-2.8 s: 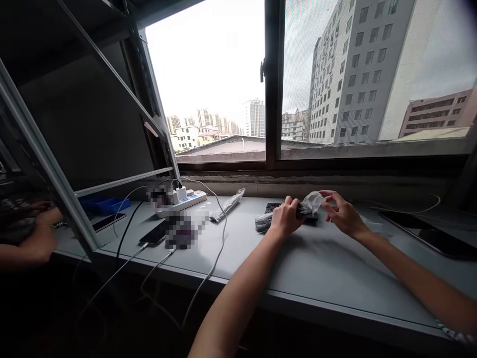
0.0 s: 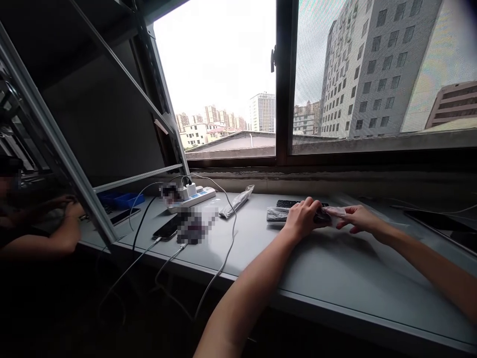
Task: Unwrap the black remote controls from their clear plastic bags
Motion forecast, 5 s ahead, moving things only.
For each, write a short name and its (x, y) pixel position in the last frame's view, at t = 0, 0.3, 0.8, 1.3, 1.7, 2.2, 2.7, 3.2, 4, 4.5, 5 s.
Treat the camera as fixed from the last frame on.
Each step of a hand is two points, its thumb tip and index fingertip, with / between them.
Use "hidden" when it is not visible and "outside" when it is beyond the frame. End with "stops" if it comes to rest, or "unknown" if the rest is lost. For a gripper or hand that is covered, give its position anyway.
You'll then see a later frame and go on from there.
black remote control: (297, 216) (296, 214) (296, 213) (300, 207) (311, 203) (329, 198) (334, 208) (322, 218) (317, 219) (296, 218) (296, 218)
clear plastic bag: (306, 215) (305, 213) (308, 214) (303, 206) (299, 203) (298, 199) (283, 191) (281, 195) (299, 197) (352, 197) (332, 221)
left hand: (330, 223)/(321, 211) (327, 221)/(321, 209) (317, 224)/(317, 209) (305, 215)/(306, 204) (298, 211)/(298, 200) (299, 207)/(296, 199) (284, 197)/(283, 199) (283, 201)/(279, 203) (298, 204)/(294, 198) (355, 226)/(342, 200) (205, 243)/(206, 230)

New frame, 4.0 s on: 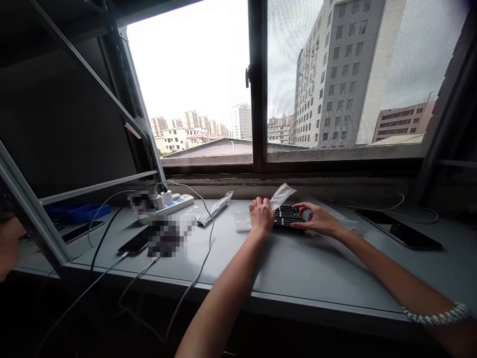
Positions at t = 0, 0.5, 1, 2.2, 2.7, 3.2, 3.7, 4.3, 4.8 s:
black remote control: (285, 223) (276, 225) stops
clear plastic bag: (273, 203) (315, 202) (301, 224) hidden (309, 214) (307, 201) (302, 198) (300, 213) (318, 207)
left hand: (272, 209)/(269, 205) (316, 227)/(305, 204) (178, 255)/(180, 241) (152, 233)/(156, 228) unknown
right hand: (292, 224)/(294, 213) (310, 199)/(310, 207) (306, 215)/(312, 219) unknown

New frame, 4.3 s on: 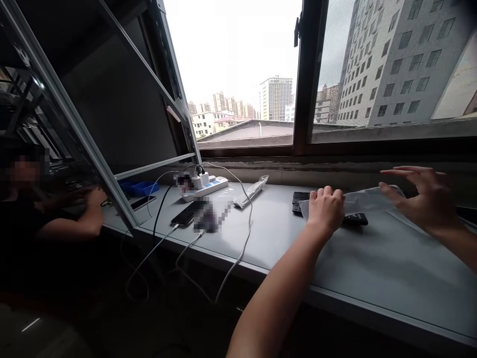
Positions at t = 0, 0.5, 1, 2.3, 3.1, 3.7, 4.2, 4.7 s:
black remote control: (250, 194) (250, 194) (247, 194) (257, 198) (258, 198) (261, 198) stops
clear plastic bag: (358, 201) (383, 195) (403, 204) (389, 204) (379, 203) stops
clear plastic bag: (253, 191) (253, 191) (251, 191) (264, 194) (264, 194) (267, 195) stops
left hand: (345, 197)/(340, 200) (322, 185)/(317, 174) (271, 189)/(265, 181) (270, 194)/(264, 191) (273, 194)/(267, 191) (276, 196)/(270, 192) (294, 198)/(290, 188) (182, 220)/(187, 211)
right hand: (381, 186)/(385, 175) (400, 184)/(402, 184) (416, 191)/(425, 197) (373, 208)/(384, 203) (365, 206)/(377, 201) (369, 207)/(380, 202) (373, 211)/(382, 205) (372, 213)/(381, 205)

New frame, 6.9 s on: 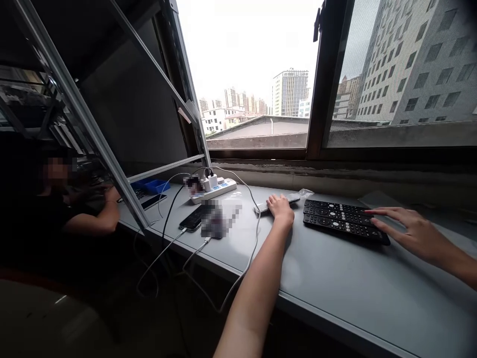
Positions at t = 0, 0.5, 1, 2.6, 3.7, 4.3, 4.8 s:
black remote control: (278, 205) (345, 215) (346, 216) (328, 207) (335, 199) (353, 210) (361, 209)
clear plastic bag: (286, 202) (347, 203) (348, 206) (356, 214) (358, 205) (363, 215) (366, 209)
left hand: (285, 206)/(282, 199) (348, 218)/(353, 200) (353, 223)/(355, 204) (345, 221)/(349, 200) (332, 212)/(338, 194) (371, 228)/(363, 199) (373, 232)/(366, 195)

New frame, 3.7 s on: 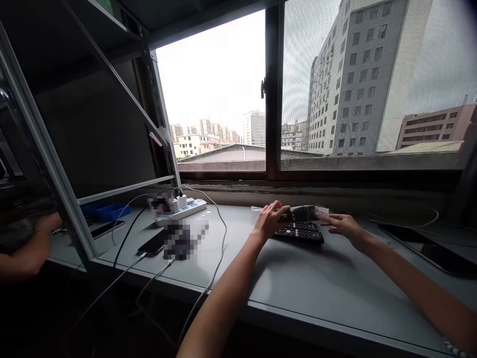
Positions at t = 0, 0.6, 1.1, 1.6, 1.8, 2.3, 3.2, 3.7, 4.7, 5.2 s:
black remote control: (291, 214) (302, 222) (304, 219) (299, 212) (307, 208) (306, 221) (305, 256) (303, 251) (308, 251) (303, 247)
clear plastic bag: (295, 213) (303, 221) (305, 217) (295, 210) (292, 207) (276, 207) (288, 209) (294, 215) (341, 213) (350, 228)
left hand: (286, 224)/(289, 208) (310, 232)/(303, 210) (311, 235)/(302, 206) (286, 219)/(293, 202) (281, 214)/(284, 201) (266, 211)/(264, 217) (280, 216)/(275, 217) (288, 219)/(280, 216) (316, 256)/(308, 220) (316, 258)/(305, 224)
right hand: (316, 215)/(313, 218) (328, 214)/(322, 214) (330, 212)/(324, 210) (320, 210)/(319, 211) (333, 204)/(330, 206) unknown

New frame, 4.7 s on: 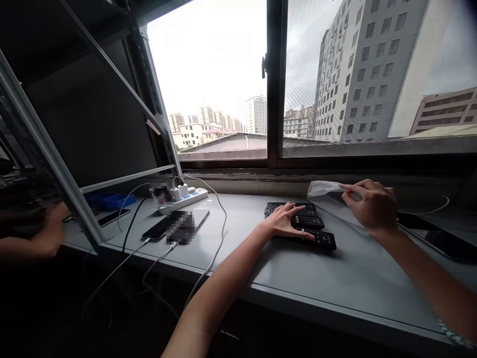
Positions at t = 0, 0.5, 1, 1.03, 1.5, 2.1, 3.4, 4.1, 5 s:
black remote control: (292, 206) (292, 206) (292, 206) (292, 206) (292, 206) (292, 206) (292, 206) (240, 197) (230, 201)
black remote control: (303, 213) (303, 213) (303, 213) (303, 213) (303, 213) (303, 213) (303, 213) (250, 200) (238, 204)
black remote control: (304, 222) (304, 222) (304, 222) (304, 222) (304, 222) (304, 222) (304, 222) (256, 203) (246, 207)
black remote control: (306, 237) (301, 233) (299, 229) (299, 229) (299, 227) (299, 227) (293, 225) (260, 210) (252, 209)
clear plastic bag: (341, 199) (350, 214) (354, 215) (354, 215) (354, 215) (354, 215) (354, 215) (349, 211) (326, 205)
left hand: (313, 241)/(307, 206) (313, 243)/(304, 211) (311, 240)/(301, 210) (311, 240)/(301, 211) (305, 223)/(300, 210) (303, 217)/(294, 208) (295, 208)/(287, 201) (248, 199)/(237, 197) (267, 207)/(258, 197)
right hand: (347, 191)/(342, 187) (333, 218)/(338, 216) (303, 218)/(301, 209) (302, 220)/(299, 211) (303, 218)/(298, 212) (302, 222)/(300, 211) (301, 217)/(298, 208) (322, 212)/(318, 203) (327, 208)/(325, 207)

